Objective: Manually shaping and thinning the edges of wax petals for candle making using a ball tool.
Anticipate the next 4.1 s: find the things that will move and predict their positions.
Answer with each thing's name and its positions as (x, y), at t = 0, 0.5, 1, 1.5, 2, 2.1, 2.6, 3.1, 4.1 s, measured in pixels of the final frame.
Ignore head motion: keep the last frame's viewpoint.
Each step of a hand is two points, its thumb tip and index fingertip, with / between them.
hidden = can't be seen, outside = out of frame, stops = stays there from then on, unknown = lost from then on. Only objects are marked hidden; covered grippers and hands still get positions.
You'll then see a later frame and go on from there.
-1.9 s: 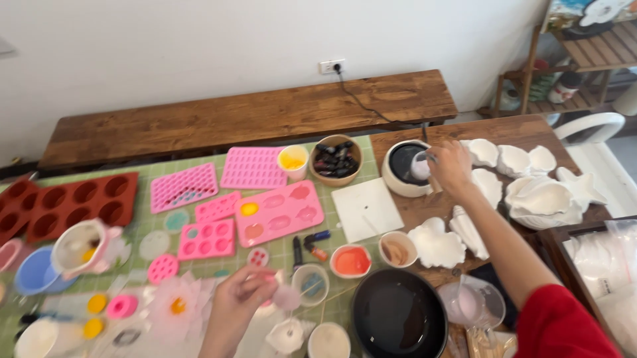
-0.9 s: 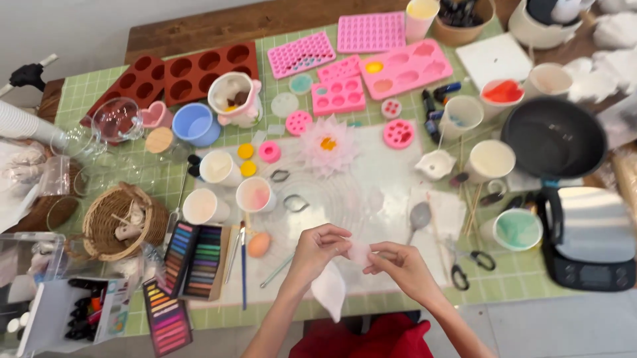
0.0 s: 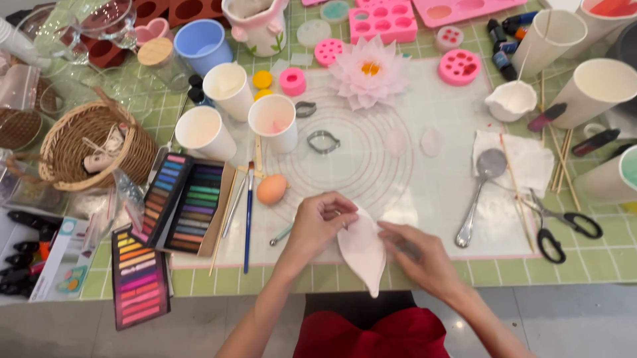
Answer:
pale pink wax petal: (350, 223) (356, 215) (342, 229) (337, 233) (366, 223) (369, 223) (368, 222) (370, 222) (367, 228)
white silicone petal veiner mold: (363, 249) (363, 249) (363, 213) (365, 212) (375, 199) (375, 198) (373, 202) (374, 204) (368, 211)
left hand: (355, 217)/(353, 211) (367, 217)/(367, 208) (336, 212)/(337, 202) (330, 217)/(332, 207) (368, 213)/(371, 204) (371, 214)/(373, 206) (369, 211)/(372, 208) (367, 215)/(371, 205) (356, 226)/(353, 214)
right hand: (391, 247)/(382, 222) (396, 211)/(386, 195) (375, 267)/(373, 241) (390, 222)/(386, 215) (413, 165)/(404, 171) (413, 164)/(404, 171) (410, 173)/(401, 178) (409, 178)/(400, 182) (398, 213)/(391, 208)

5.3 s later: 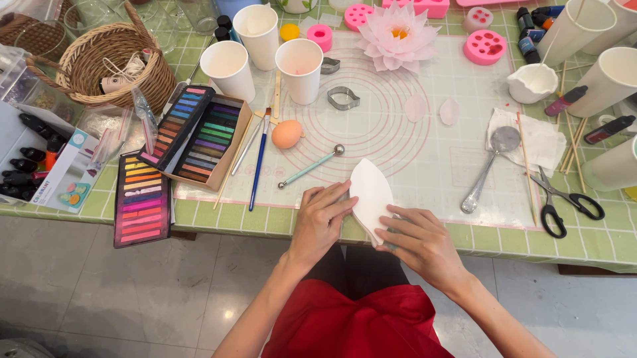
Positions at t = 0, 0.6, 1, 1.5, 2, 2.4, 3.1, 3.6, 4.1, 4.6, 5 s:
white silicone petal veiner mold: (370, 199) (371, 199) (369, 194) (371, 192) stops
left hand: (347, 209)/(354, 199) (345, 210)/(355, 198) (368, 246)/(370, 231) (369, 233)/(370, 228) (370, 231)/(373, 224) (374, 228)/(373, 224) (368, 229)/(370, 214) (360, 214)/(367, 211) (374, 226)/(371, 208) (358, 209)/(361, 207) (369, 219)/(363, 206)
right hand: (383, 250)/(380, 233) (378, 254)/(378, 233) (384, 243)/(382, 227) (389, 236)/(384, 225) (388, 233)/(385, 225) (389, 231)/(386, 222) (386, 223)/(387, 215) (390, 228)/(379, 208) (391, 219)/(384, 207) (392, 227)/(384, 198) (398, 216)/(385, 199)

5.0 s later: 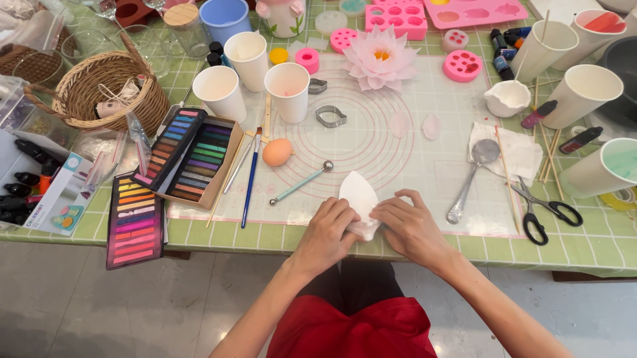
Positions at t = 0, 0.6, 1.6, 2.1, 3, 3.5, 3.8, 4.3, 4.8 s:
left hand: (359, 234)/(353, 221) (350, 223)/(357, 218) (354, 222)/(357, 218) (351, 226)/(358, 207) (357, 215)/(360, 207) (360, 219)/(353, 210) (352, 214)/(355, 208) (355, 224)/(358, 211) (363, 259)/(355, 234)
right hand: (387, 231)/(374, 215) (388, 233)/(377, 216) (388, 228)/(371, 209) (380, 222)/(371, 205) (375, 217)/(369, 206) (372, 230)/(361, 206) (369, 218)/(363, 204) (368, 229)/(364, 216) (378, 254)/(374, 224)

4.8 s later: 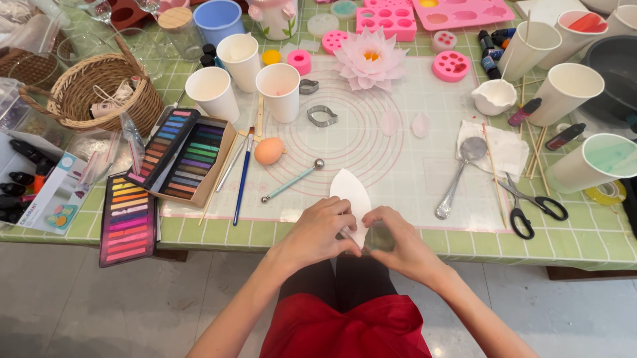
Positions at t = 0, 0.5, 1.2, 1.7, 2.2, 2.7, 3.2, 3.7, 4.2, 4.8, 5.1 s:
pale pink wax petal: hidden hidden (350, 215) (354, 217) (358, 219) (414, 219) (408, 232) (413, 219) (408, 214) stops
white silicone petal veiner mold: (349, 201) (354, 204) (352, 205) (355, 205) (354, 210) (358, 213) stops
teal-handled metal ball tool: (293, 181) (293, 181) (293, 181) (293, 181) (293, 181) (293, 181) (293, 181) (301, 191) (361, 201) (391, 210) (394, 215)
left hand: (358, 256)/(350, 231) (359, 247)/(354, 230) (330, 185)/(334, 191) (355, 201)/(354, 208) (341, 180)/(343, 188) (385, 215)/(401, 197) (405, 224)/(403, 215) (325, 184)/(322, 172) (351, 209)/(344, 199) (380, 224)/(376, 220) (383, 226)/(380, 226)
right hand: (373, 251)/(368, 221) (394, 229)/(390, 226) (377, 221)/(361, 218) (367, 215)/(359, 224) (370, 223)/(364, 228) (426, 231)/(413, 234) (434, 184)/(380, 173) (460, 183)/(394, 162) (454, 179)/(395, 160) (456, 179)/(399, 161) (460, 179)/(398, 162)

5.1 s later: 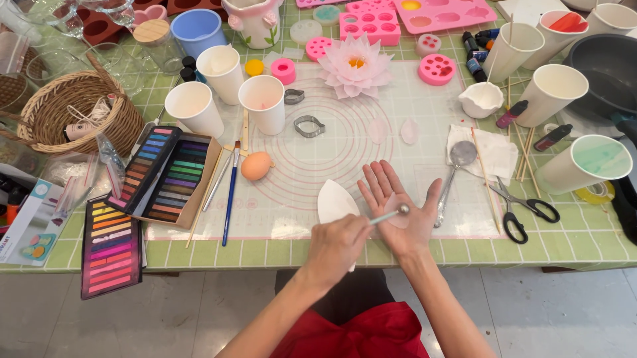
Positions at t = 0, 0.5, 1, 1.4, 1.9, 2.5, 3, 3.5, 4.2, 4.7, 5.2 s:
teal-handled metal ball tool: (376, 220) (373, 219) (368, 221) (369, 217) (369, 218) (364, 206) (361, 215) (362, 222) (366, 227) (373, 221) (379, 234)
left hand: (368, 229)/(365, 229) (368, 225)/(360, 226) (362, 224)/(354, 221) (360, 221)/(351, 221) (363, 223)/(353, 227) (359, 208)/(344, 218) (355, 220)/(346, 219) (353, 227)/(345, 224) (360, 239)/(349, 239) (364, 231)/(359, 234) (372, 243)/(365, 247)

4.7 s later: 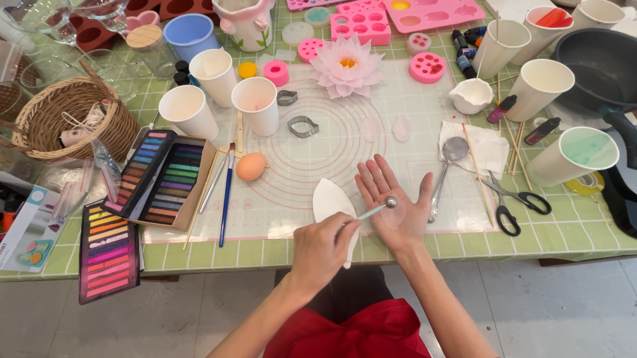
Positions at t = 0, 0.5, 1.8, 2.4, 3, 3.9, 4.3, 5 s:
pale pink wax petal: (392, 211) (395, 209) (379, 208) (373, 214) (369, 212) (368, 211) (371, 208) (377, 192)
teal-handled metal ball tool: (364, 216) (371, 229) (282, 204) stops
left hand: (357, 227)/(352, 230) (365, 239)/(358, 243) (374, 197)/(364, 195) (360, 205)/(367, 195) (356, 197)/(362, 196) (355, 194)/(359, 196) (354, 191)/(364, 186) (372, 177)/(375, 170)
right hand: (435, 171)/(376, 156) (437, 171)/(376, 156) (410, 163)/(363, 155) (376, 208)/(358, 208) (369, 206)/(352, 211) (368, 203)/(352, 206) (370, 202)/(356, 201) (387, 200)/(386, 188)

